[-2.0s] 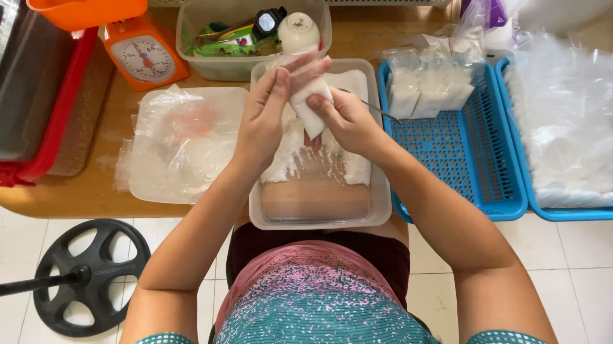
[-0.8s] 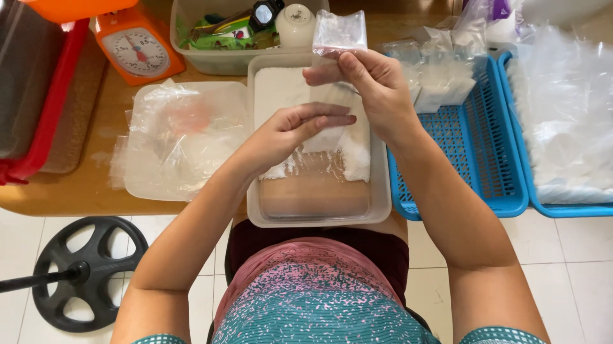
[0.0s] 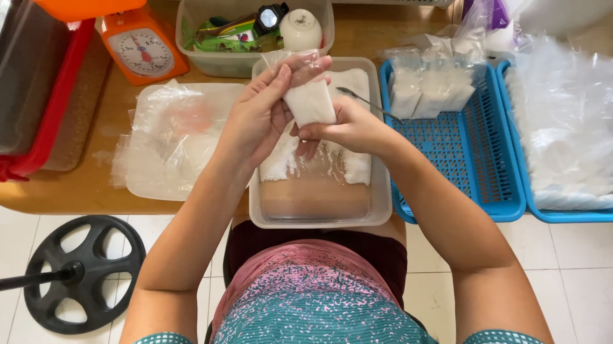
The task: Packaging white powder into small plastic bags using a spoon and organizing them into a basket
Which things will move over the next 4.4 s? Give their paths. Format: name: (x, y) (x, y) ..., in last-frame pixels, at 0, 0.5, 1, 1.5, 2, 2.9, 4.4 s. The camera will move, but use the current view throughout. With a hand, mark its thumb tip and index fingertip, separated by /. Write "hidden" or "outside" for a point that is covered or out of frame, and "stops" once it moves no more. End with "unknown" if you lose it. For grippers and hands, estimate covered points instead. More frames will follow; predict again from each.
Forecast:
small plastic bag of white powder: (309, 96) (310, 99) (312, 98) (329, 88) (336, 96) (320, 85) (306, 104)
left hand: (286, 66)/(312, 57) (291, 68)/(318, 57) (302, 68)/(326, 54) (329, 60)/(308, 90) (362, 66)/(360, 77) (307, 56)/(328, 55) (290, 70)/(318, 76)
right hand: (300, 134)/(298, 135) (309, 120)/(299, 128) (307, 116)/(295, 105) (326, 102)/(300, 106) (317, 114)/(295, 105) (323, 93)/(299, 102) (310, 104)/(302, 113)

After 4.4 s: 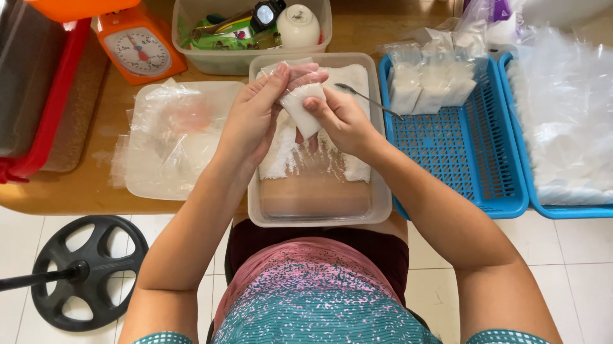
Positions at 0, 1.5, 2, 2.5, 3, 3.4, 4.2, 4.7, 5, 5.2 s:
small plastic bag of white powder: (304, 101) (309, 98) (302, 105) (302, 102) (298, 102) (302, 102) (314, 113) (308, 98) (302, 102) (299, 106)
left hand: (286, 67)/(315, 72) (291, 66)/(313, 52) (286, 70)/(314, 75) (286, 69)/(311, 75) (282, 67)/(305, 75) (288, 65)/(315, 69) (309, 89)/(328, 64) (293, 79)/(316, 54) (279, 67)/(310, 64) (279, 73)/(307, 78)
right hand: (307, 101)/(300, 110) (320, 95)/(304, 123) (306, 102)/(300, 113) (293, 130)/(289, 133) (301, 109)/(297, 120) (310, 99)/(299, 114) (311, 91)/(300, 119) (309, 96)/(304, 115) (304, 102)/(304, 118) (301, 108)/(298, 127)

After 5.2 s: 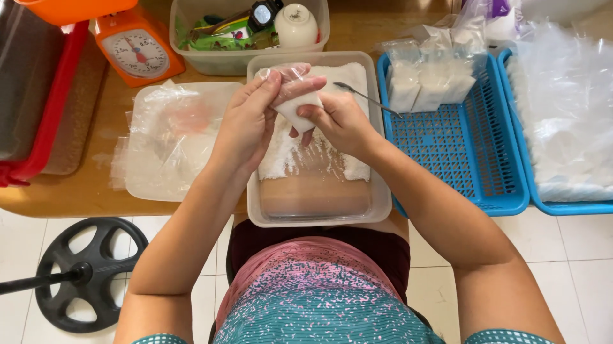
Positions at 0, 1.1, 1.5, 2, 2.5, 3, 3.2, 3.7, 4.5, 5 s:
small plastic bag of white powder: (298, 105) (344, 122) (420, 103) (472, 91) (465, 85) (460, 88) (461, 79) (457, 77) (454, 90) (454, 90)
clear plastic bag: hidden hidden hidden hidden hidden hidden hidden hidden (176, 134) (146, 122)
left hand: (277, 72)/(305, 77) (331, 118)/(366, 86) (309, 91)/(317, 67) (305, 92)/(309, 69) (304, 93)/(310, 70) (302, 93)/(309, 70) (301, 91)/(308, 67) (261, 83)/(272, 57) (209, 156)/(202, 159) (152, 134)/(152, 133)
right hand: (299, 108)/(297, 126) (395, 34)/(382, 29) unknown

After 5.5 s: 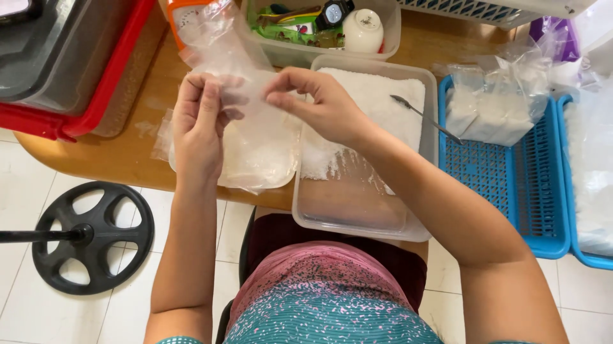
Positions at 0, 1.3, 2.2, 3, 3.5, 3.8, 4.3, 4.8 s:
clear plastic bag: (230, 72) (304, 90) (304, 89) (333, 99) (334, 105) (338, 108) (343, 108) (351, 102)
left hand: (210, 85)/(216, 86) (201, 88)/(235, 76) (256, 88)/(236, 68) (338, 115)/(332, 84) (341, 110)/(330, 91) (339, 102)/(334, 96) (337, 104)/(337, 99) (347, 104)/(348, 103)
right hand: (262, 103)/(259, 91) (367, 127)/(360, 123) (357, 102)/(352, 104) (342, 104)/(340, 104) (340, 112)/(339, 112) (344, 116)/(347, 116) (350, 110)/(354, 113) (423, 133)/(452, 107)

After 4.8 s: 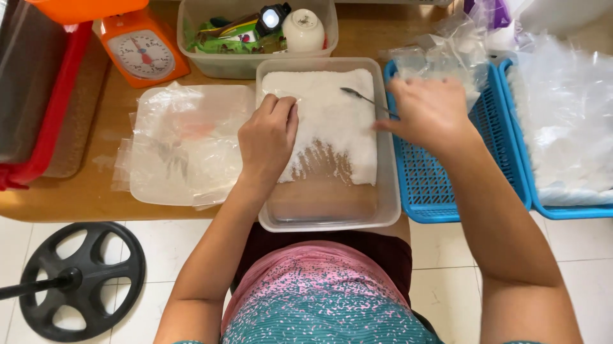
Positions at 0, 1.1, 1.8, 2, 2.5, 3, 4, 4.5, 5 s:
metal spoon: (370, 101) (378, 122) (378, 107) (380, 116) (356, 127) (330, 129) (376, 119) (362, 115) (377, 108)
right hand: (373, 123)/(395, 93) (400, 130)/(394, 130) (420, 105)/(407, 106) (428, 117)/(416, 116) (402, 139)/(386, 136) (359, 139)/(348, 134) (412, 125)/(402, 125) (385, 123)/(379, 119) (418, 110)/(407, 107)

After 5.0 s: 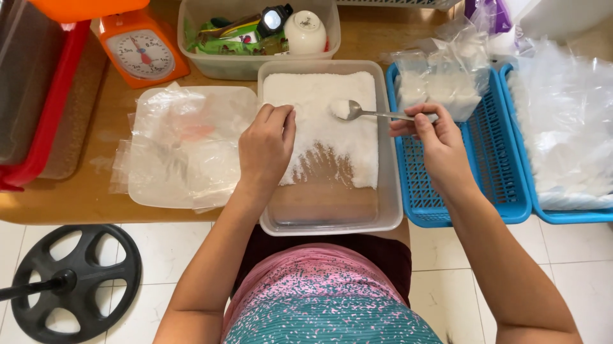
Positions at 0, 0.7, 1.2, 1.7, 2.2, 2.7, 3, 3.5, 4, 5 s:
clear plastic bag: (292, 114) (292, 114) (283, 108) (277, 104) (289, 111) (290, 110) (290, 111) (290, 111) (290, 112) (290, 107)
metal spoon: (381, 114) (349, 128) (320, 115) (326, 101) (389, 104) (377, 97) (389, 106) (360, 123) (338, 124) (376, 110)
left hand: (290, 114)/(291, 111) (289, 114)/(290, 111) (282, 108)/(282, 105) (275, 103)/(276, 99) (287, 110)/(288, 109) (287, 110)/(289, 109) (287, 110)/(288, 109) (288, 110)/(288, 110) (289, 111)/(289, 109) (288, 106)/(290, 105)
right hand: (419, 115)/(409, 111) (392, 136)/(380, 131) (346, 122)/(336, 116) (357, 104)/(348, 97) (414, 103)/(407, 103) (406, 92)/(396, 91) (433, 103)/(421, 101) (406, 127)/(395, 123) (373, 129)/(363, 123) (407, 108)/(397, 108)

